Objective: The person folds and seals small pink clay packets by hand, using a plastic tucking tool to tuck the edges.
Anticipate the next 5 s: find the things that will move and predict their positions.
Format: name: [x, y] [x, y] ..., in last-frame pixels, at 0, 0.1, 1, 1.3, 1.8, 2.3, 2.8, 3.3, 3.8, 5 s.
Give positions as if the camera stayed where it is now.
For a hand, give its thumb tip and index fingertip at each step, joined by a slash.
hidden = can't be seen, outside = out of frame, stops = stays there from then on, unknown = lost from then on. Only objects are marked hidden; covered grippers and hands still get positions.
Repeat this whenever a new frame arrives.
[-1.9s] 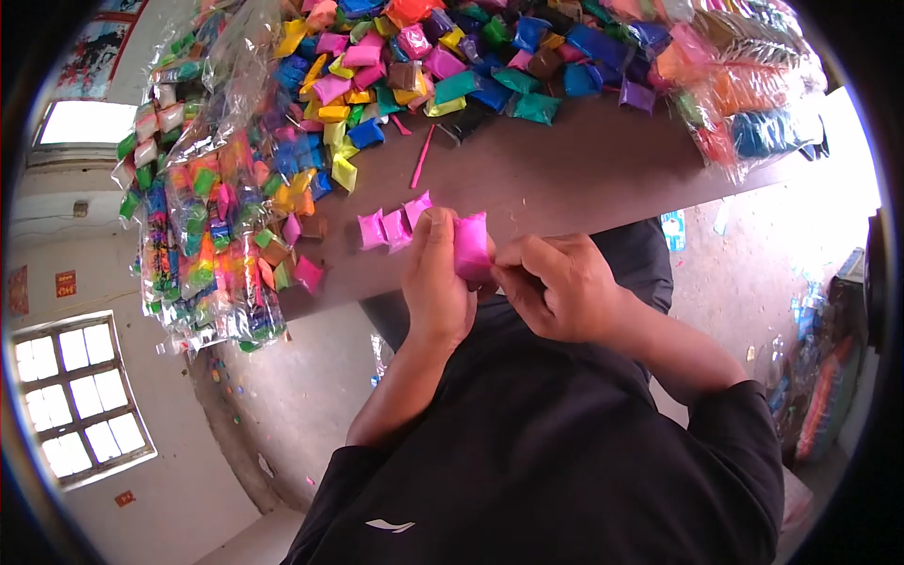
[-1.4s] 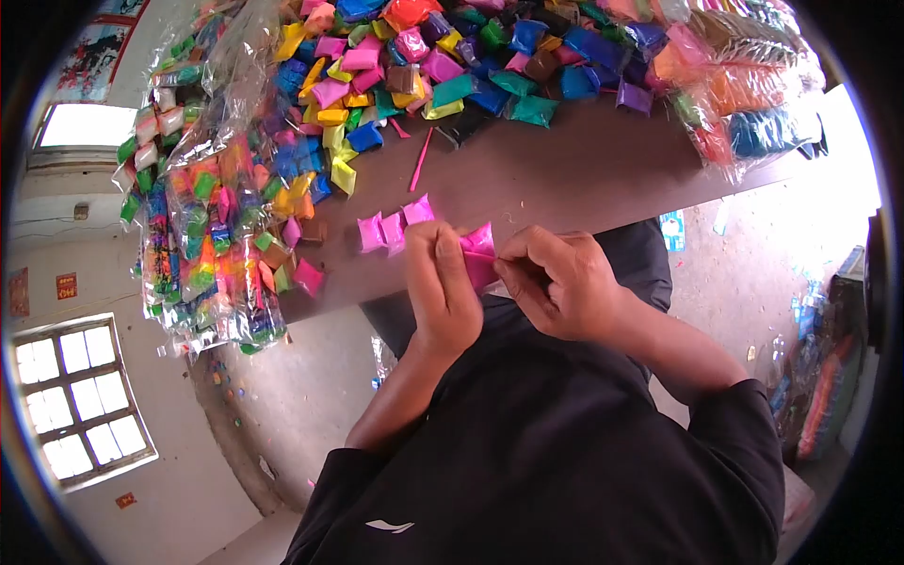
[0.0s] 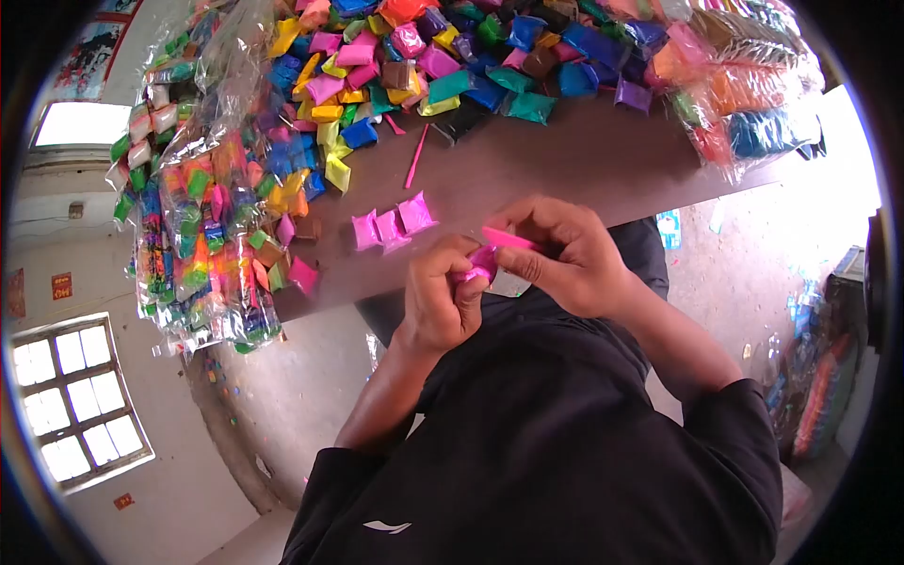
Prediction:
pink clay packet: [480, 264] [481, 269] [482, 250] [480, 258] [478, 228] [474, 228] [479, 230] [523, 217] [531, 210] [516, 250]
pink plastic tucking tool: [508, 239] [508, 242] [500, 236] [546, 181] [540, 192] [542, 219] [554, 214] [556, 200] [570, 201] [585, 263]
left hand: [493, 279]/[463, 258] [493, 278]/[464, 258] [447, 242]/[465, 236] [449, 223]/[472, 229] [455, 236]/[477, 211] [490, 243]/[493, 224] [453, 215]/[486, 247] [448, 217]/[469, 233] [494, 245]/[489, 242] [490, 250]/[491, 218]
right hand: [501, 251]/[499, 237] [497, 262]/[486, 245] [484, 262]/[503, 253] [520, 202]/[517, 197] [509, 215]/[506, 219] [503, 209]/[501, 237] [519, 215]/[506, 217] [538, 191]/[523, 213] [549, 194]/[536, 208] [529, 258]/[508, 244]

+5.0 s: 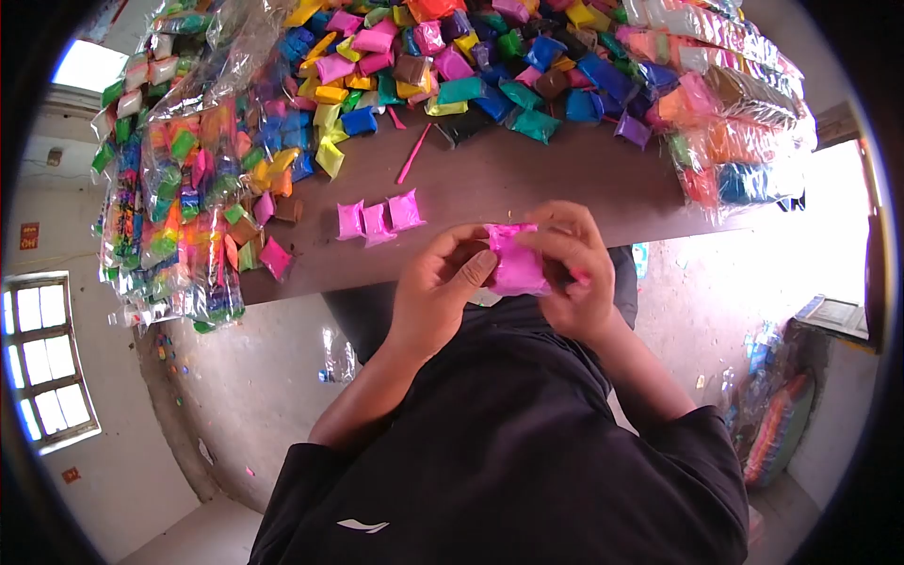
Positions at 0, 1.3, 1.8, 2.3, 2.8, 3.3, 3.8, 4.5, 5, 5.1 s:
pink clay packet: [516, 260] [508, 253] [501, 253] [499, 256] [501, 259] [501, 266] [482, 254] [484, 268] stops
pink plastic tucking tool: [581, 280] [597, 248] [590, 256] [586, 259] [591, 255] [593, 258] [551, 249] [503, 265] [502, 285] [506, 267]
left hand: [492, 256]/[494, 226] [519, 281]/[508, 249] [502, 274]/[515, 261] [502, 285]/[510, 259] [491, 250]/[494, 225] [436, 239]/[452, 229] [507, 268]/[496, 227] [496, 290]/[495, 249] [494, 294]/[499, 253] [496, 299]/[496, 264]
right hand: [525, 269]/[511, 252] [539, 241]/[532, 237] [531, 247]/[525, 239] [526, 246]/[525, 241] [530, 250]/[524, 246] [533, 255]/[527, 253] [541, 253]/[554, 233] [527, 275]/[531, 271] [525, 286]/[524, 282] [529, 278]/[531, 272]

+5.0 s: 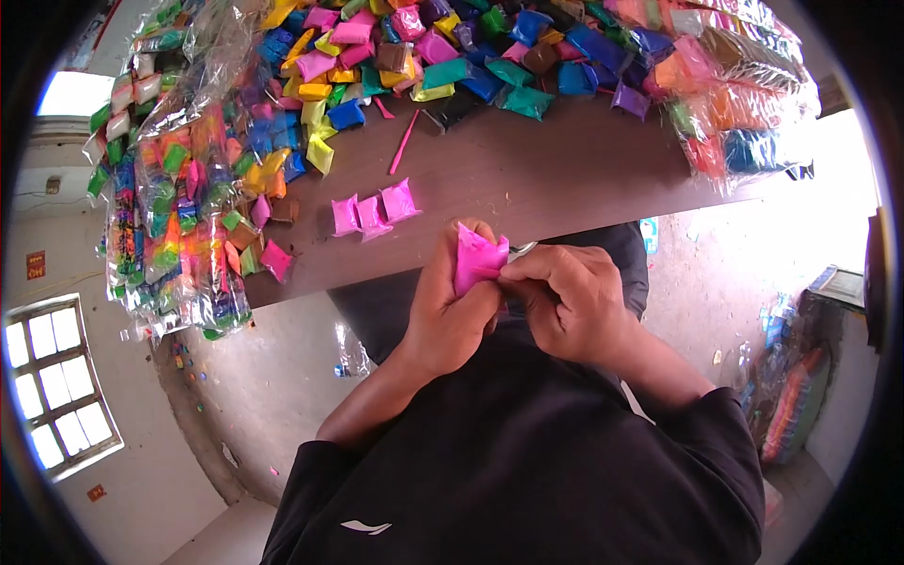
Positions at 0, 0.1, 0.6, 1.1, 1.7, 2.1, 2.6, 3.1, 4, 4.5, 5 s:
pink clay packet: [477, 260] [478, 262] [479, 263] [479, 264] [487, 289] [482, 281] [480, 263] [487, 270] [575, 230] [650, 206] [644, 219]
pink plastic tucking tool: [494, 274] [498, 255] [494, 268] [495, 259] [499, 286] [549, 244] [614, 186] [533, 248] [636, 225] [679, 203] [672, 207]
left hand: [489, 283]/[491, 240] [492, 288]/[488, 252] [499, 289]/[491, 249] [496, 297]/[491, 247] [478, 269]/[498, 253] [449, 241]/[482, 244] [444, 226]/[473, 233] [469, 241]/[472, 218] [443, 281]/[457, 292] [356, 304]/[354, 328] [442, 286]/[437, 273]
right hand: [521, 274]/[517, 270] [524, 265]/[524, 259] [521, 266]/[519, 266] [518, 269]/[517, 268] [517, 291]/[520, 286] [520, 280]/[523, 271] [590, 186]/[559, 176] [502, 271]/[489, 238] [591, 225]/[582, 216] [666, 204]/[642, 196] [653, 214]/[637, 208]

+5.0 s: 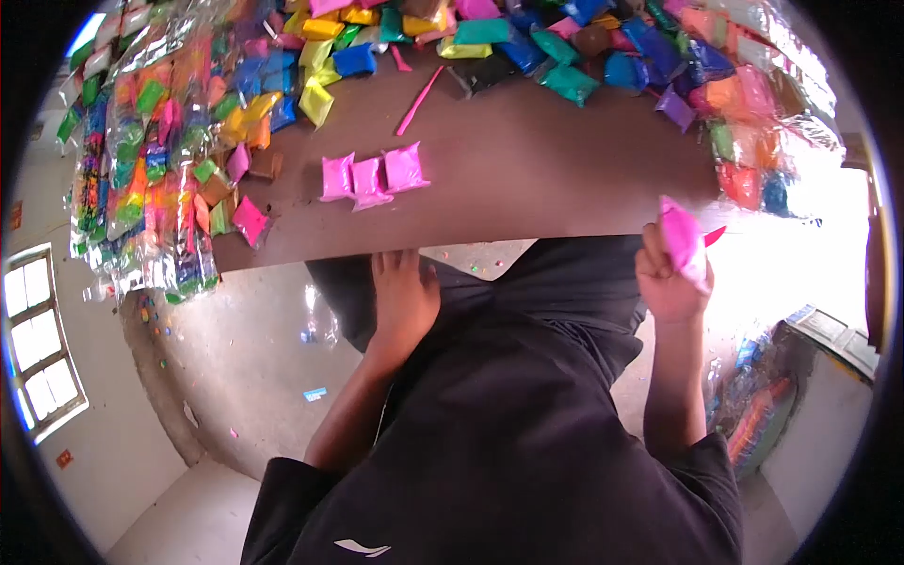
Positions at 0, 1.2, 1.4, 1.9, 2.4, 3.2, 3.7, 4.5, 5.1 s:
pink clay packet: [682, 242] [531, 288] [541, 258] [527, 242] [508, 229] [493, 204] [445, 160] [436, 159] [436, 159]
pink plastic tucking tool: [713, 236] [605, 271] [619, 253] [599, 247] [580, 281] [527, 222] [512, 171] [487, 99] [557, 25]
left hand: [440, 270]/[436, 256] [488, 251]/[497, 232] [497, 285]/[506, 250] [505, 277]/[498, 266] [491, 260]/[484, 250] [471, 241]/[496, 232] [379, 215]/[369, 146] [398, 210]/[370, 124] [401, 251]/[356, 184]
right hand: [693, 238]/[677, 227] [556, 261]/[544, 254] [566, 239]/[559, 230] [556, 236]/[555, 211] [535, 264]/[541, 245] [476, 241]/[509, 184] [465, 173]/[438, 135] [488, 113]/[478, 81] [575, 30]/[553, 11]

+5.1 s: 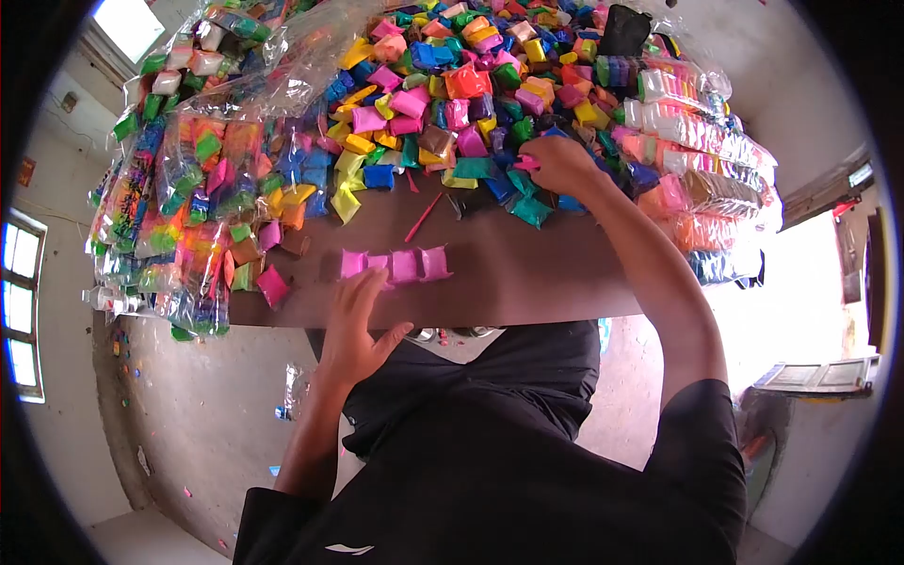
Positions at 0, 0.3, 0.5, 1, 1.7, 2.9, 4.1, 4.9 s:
pink plastic tucking tool: [527, 164] [584, 155] [570, 230] [557, 292] [550, 325] [524, 309] [573, 202] [532, 164]
pink clay packet: [535, 167] [536, 167] [518, 250] [495, 288] [494, 304] [472, 306] [530, 170] [534, 161]
pink clay packet: [470, 143] [470, 143] [470, 143] [470, 143] [470, 143] [470, 143] [470, 143] [493, 175]
left hand: [407, 323]/[384, 270] [429, 309]/[411, 265] [480, 279]/[491, 266] [490, 288]/[507, 288] [497, 309]/[508, 306] [479, 308]/[479, 321] [468, 300]/[472, 320] [443, 306]/[447, 307]
right hand: [539, 168]/[525, 152] [557, 170]/[543, 147] [545, 243]/[521, 207] [511, 311]/[513, 258] [518, 302]/[516, 288] [501, 316]/[498, 324] [528, 203]/[527, 213] [490, 173]/[498, 163]

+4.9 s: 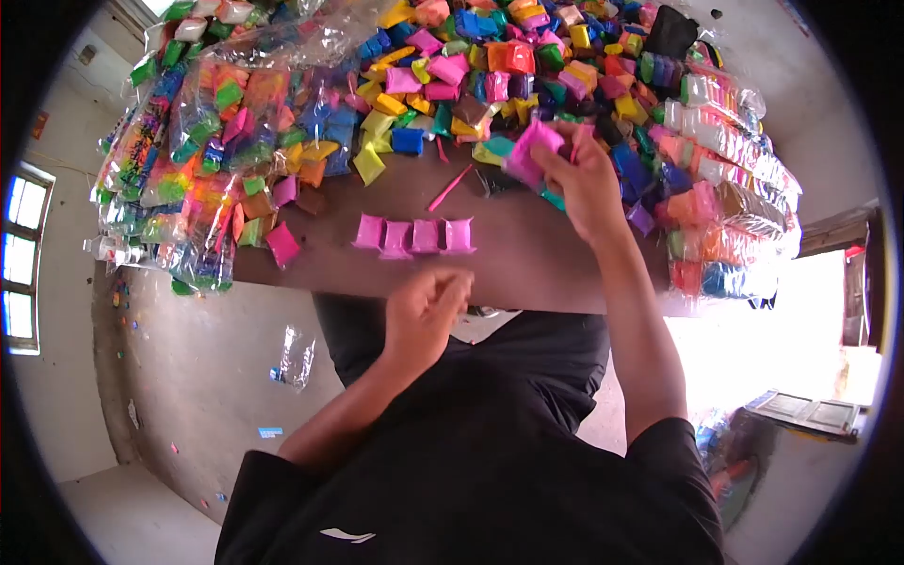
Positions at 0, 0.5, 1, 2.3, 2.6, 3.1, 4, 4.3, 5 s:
pink plastic tucking tool: [575, 147] [592, 299] [607, 295] [591, 320] [582, 321] [574, 340] [560, 287] [559, 293] [572, 315]
pink clay packet: [533, 153] [527, 275] [544, 298] [521, 309] [514, 297] [508, 298] [501, 312] stops
left hand: [466, 282]/[469, 284] [524, 277]/[524, 266] [505, 303]/[518, 280] [500, 338]/[492, 313] [495, 326]/[489, 315] [490, 318]/[484, 310] [483, 292]/[508, 291] [504, 313]/[513, 294] [496, 313]/[504, 296]
right hand: [532, 149]/[539, 141] [553, 281]/[555, 252] [559, 283]/[553, 277] [543, 294]/[544, 285] [536, 301]/[540, 283] [525, 323]/[532, 314] [533, 294]/[532, 303] [527, 297]/[525, 304] [523, 316]/[525, 309]

